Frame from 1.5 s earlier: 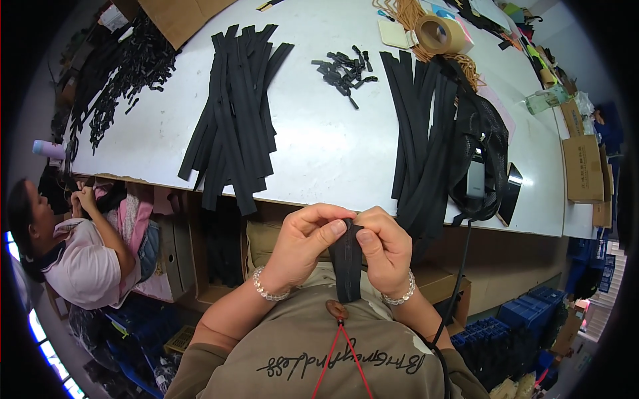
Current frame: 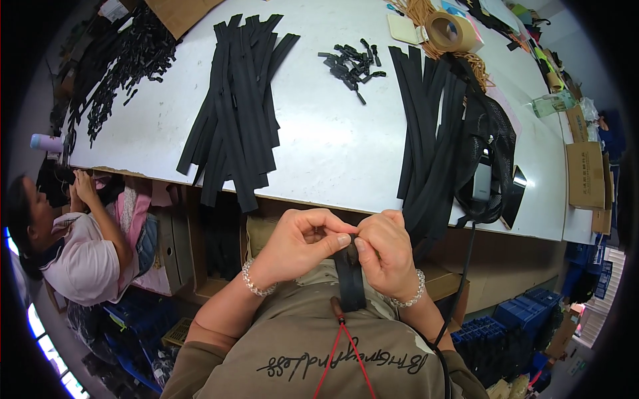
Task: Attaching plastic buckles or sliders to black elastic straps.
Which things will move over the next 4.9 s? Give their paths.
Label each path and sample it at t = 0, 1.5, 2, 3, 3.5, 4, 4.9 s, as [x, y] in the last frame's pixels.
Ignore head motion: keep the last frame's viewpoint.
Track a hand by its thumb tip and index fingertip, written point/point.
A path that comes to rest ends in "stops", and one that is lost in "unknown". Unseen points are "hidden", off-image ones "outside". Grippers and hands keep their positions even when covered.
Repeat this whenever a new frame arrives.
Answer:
black zipper strap: [350, 279] [343, 265] [340, 261] [347, 270] [347, 272] [342, 264] [353, 261]
left hand: [346, 240]/[354, 234] [340, 224]/[340, 222] [338, 217]/[341, 216] [343, 232]/[347, 224] [342, 236]/[343, 229] [339, 222]/[345, 225] [347, 217]/[353, 209]
right hand: [358, 243]/[364, 245] [353, 225]/[352, 223] [353, 219]/[350, 218] [361, 231]/[360, 227] [362, 236]/[363, 231] [355, 223]/[352, 225] [360, 222]/[361, 219]

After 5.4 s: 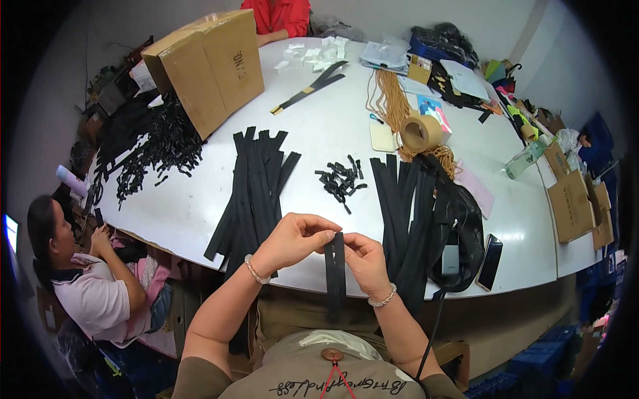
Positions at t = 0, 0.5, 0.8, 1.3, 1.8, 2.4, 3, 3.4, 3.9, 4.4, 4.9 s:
black zipper strap: [335, 279] [335, 271] [338, 276] [329, 280] [334, 271] [336, 262] [331, 268] [320, 261] [313, 266] [307, 270] [244, 207]
small black slider: [336, 237] hidden hidden hidden hidden hidden [331, 245] [322, 256] [315, 262] [312, 269] [241, 184]
left hand: [334, 232]/[338, 229] [333, 225]/[327, 231] [336, 221]/[332, 230] [333, 222]/[334, 232] [328, 209]/[327, 217] [323, 222]/[332, 230] [329, 231]/[336, 242] [317, 210]/[325, 221] [311, 214]/[321, 222] [308, 214]/[315, 220] [241, 149]/[244, 156]
right hand: [340, 245]/[336, 239] [334, 234]/[327, 232] [334, 234]/[327, 233] [334, 248]/[332, 248] [330, 228]/[323, 229] [339, 250]/[331, 247] [338, 250]/[330, 250] [331, 265]/[324, 262] [323, 270]/[317, 270] [323, 273]/[318, 272] [361, 247]/[360, 239]

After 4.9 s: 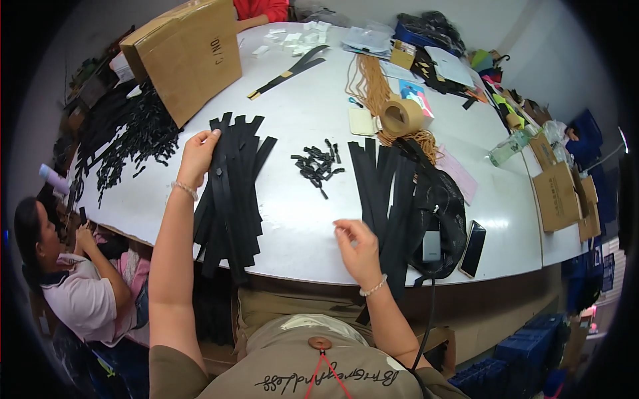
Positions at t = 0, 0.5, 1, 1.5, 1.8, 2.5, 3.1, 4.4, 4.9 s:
small black slider: [219, 171] [220, 186] stops
black zipper strap: hidden [387, 211] [325, 239] [302, 308] [302, 312] [305, 312] [327, 293] [315, 288] [311, 292]
small black slider: hidden hidden hidden hidden hidden hidden hidden [313, 208] [315, 230]
left hand: [219, 135]/[222, 142] [252, 207]/[252, 197] [322, 201]/[325, 184] [329, 270]/[340, 268] [332, 278]/[344, 277] [309, 233]/[317, 253] [318, 216]/[325, 221] [309, 205]/[320, 198] [315, 230]/[323, 217]
right hand: [341, 234]/[340, 225] [390, 208]/[394, 204] [337, 258]/[328, 267] [340, 244]/[332, 240] [334, 247]/[331, 251] [328, 258]/[330, 259] [325, 243]/[325, 235] [351, 242]/[349, 238] [346, 250]/[342, 249]

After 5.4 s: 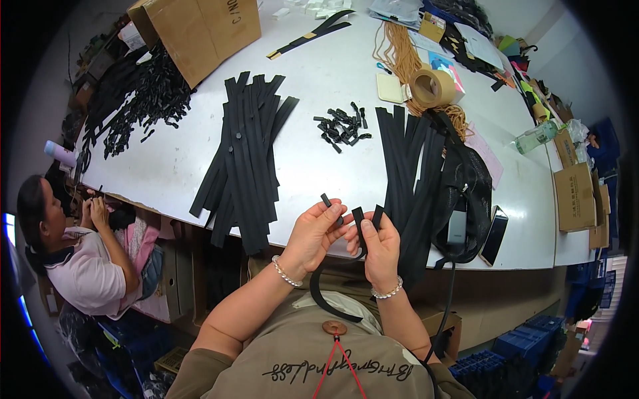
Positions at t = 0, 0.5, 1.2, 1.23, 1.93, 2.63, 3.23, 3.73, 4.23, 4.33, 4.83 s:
black zipper strap: [323, 267] [321, 268] [319, 268] [319, 268] [318, 269] [317, 268] [328, 278] stops
small black slider: [332, 208] [337, 216] [336, 218] [336, 218] [340, 220] stops
left hand: [336, 207]/[339, 203] [338, 215]/[340, 203] [339, 222]/[338, 206] [340, 223]/[338, 207] [338, 225]/[337, 211] [343, 228]/[350, 221] [336, 218]/[344, 209] [338, 221]/[343, 212] stops
right hand: [368, 221]/[362, 219] [370, 220]/[362, 217] [362, 221]/[351, 218] [362, 221]/[350, 218] [363, 226]/[355, 225] [364, 222]/[355, 226] [355, 230]/[350, 236] [356, 232]/[350, 241] [355, 230]/[345, 236] stops

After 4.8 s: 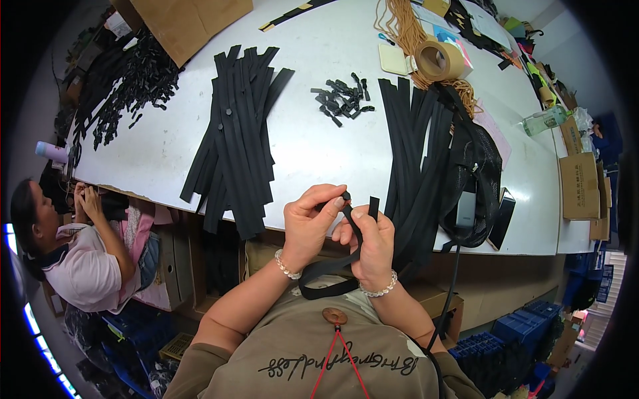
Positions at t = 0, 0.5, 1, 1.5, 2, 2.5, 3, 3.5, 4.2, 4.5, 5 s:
black zipper strap: [327, 266] [328, 266] [327, 266] [325, 267] [330, 264] [358, 258] [350, 272] stops
small black slider: [345, 197] [348, 198] [349, 201] [352, 203] [359, 199] [351, 183] [348, 203] [348, 209] [348, 211] stops
left hand: [341, 203]/[345, 190] [342, 203]/[345, 193] [342, 206]/[347, 195] [343, 207]/[351, 196] [353, 203]/[363, 189] [341, 180]/[353, 177] [343, 199]/[358, 196] [343, 204]/[356, 206] [342, 207]/[353, 209] stops
right hand: [358, 212]/[349, 221] [360, 211]/[349, 220] [359, 210]/[348, 219] [360, 209]/[349, 219] [365, 207]/[351, 215] [379, 197]/[369, 197] [364, 219]/[364, 232] [359, 219]/[364, 232] [357, 222]/[364, 233] [358, 223]/[368, 235] [358, 225]/[369, 236]

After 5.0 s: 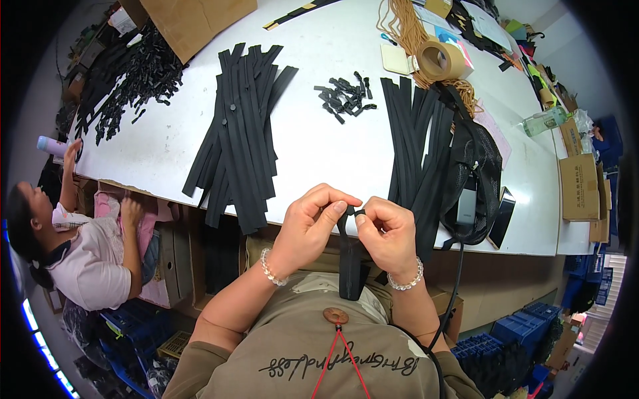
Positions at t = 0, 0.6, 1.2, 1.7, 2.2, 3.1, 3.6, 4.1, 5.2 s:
black zipper strap: [350, 269] [350, 271] [348, 268] [350, 270] [347, 271] [345, 272] [325, 286] [336, 291] [333, 270]
small black slider: [350, 209] [350, 211] [348, 206] [348, 214] [342, 213] [345, 218] [337, 242] [344, 259] [336, 238]
left hand: [344, 205]/[354, 205] [345, 206]/[355, 210] [339, 202]/[348, 199] [339, 208]/[347, 209] [340, 223]/[342, 208] [346, 230]/[346, 214] [331, 248]/[333, 243] [337, 260]/[345, 253] [331, 240]/[331, 240]
right hand: [360, 219]/[371, 231] [359, 220]/[370, 236] [360, 214]/[359, 227] [358, 218]/[358, 228] [352, 224]/[357, 229] [360, 224]/[356, 224] [344, 249]/[342, 248] [351, 262]/[351, 262] [345, 242]/[342, 243]

